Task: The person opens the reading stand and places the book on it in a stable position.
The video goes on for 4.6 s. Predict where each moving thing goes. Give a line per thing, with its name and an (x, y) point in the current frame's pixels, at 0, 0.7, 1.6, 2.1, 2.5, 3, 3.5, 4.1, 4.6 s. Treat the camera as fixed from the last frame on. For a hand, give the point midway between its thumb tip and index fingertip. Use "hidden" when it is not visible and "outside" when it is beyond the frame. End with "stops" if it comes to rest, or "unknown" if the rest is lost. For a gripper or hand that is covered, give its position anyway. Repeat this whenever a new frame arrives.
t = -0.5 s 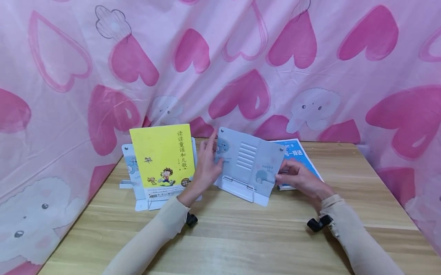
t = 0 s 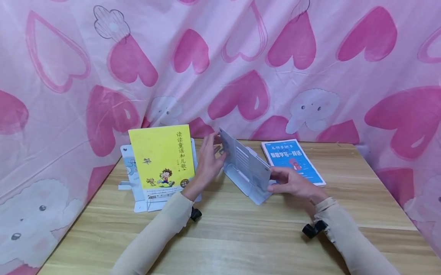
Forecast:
pale blue metal reading stand: (245, 166) (237, 174) (235, 172) (236, 172) (241, 172) (254, 170) (253, 170) (254, 170) (255, 167)
left hand: (224, 142) (231, 136) (230, 135) (233, 135) (246, 135) (266, 142) (253, 142) (250, 147) (238, 151)
right hand: (265, 182) (247, 189) (254, 189) (258, 188) (258, 189) (263, 187) (258, 199) (256, 189) (268, 182)

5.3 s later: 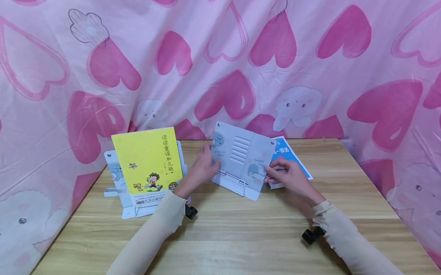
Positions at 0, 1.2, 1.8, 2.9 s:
pale blue metal reading stand: (242, 160) (234, 152) stops
blue book with white border: (284, 155) (284, 155) (282, 161) (286, 167)
left hand: (216, 151) (222, 155) (265, 185) (274, 184)
right hand: (268, 171) (271, 162) (290, 159) (296, 169)

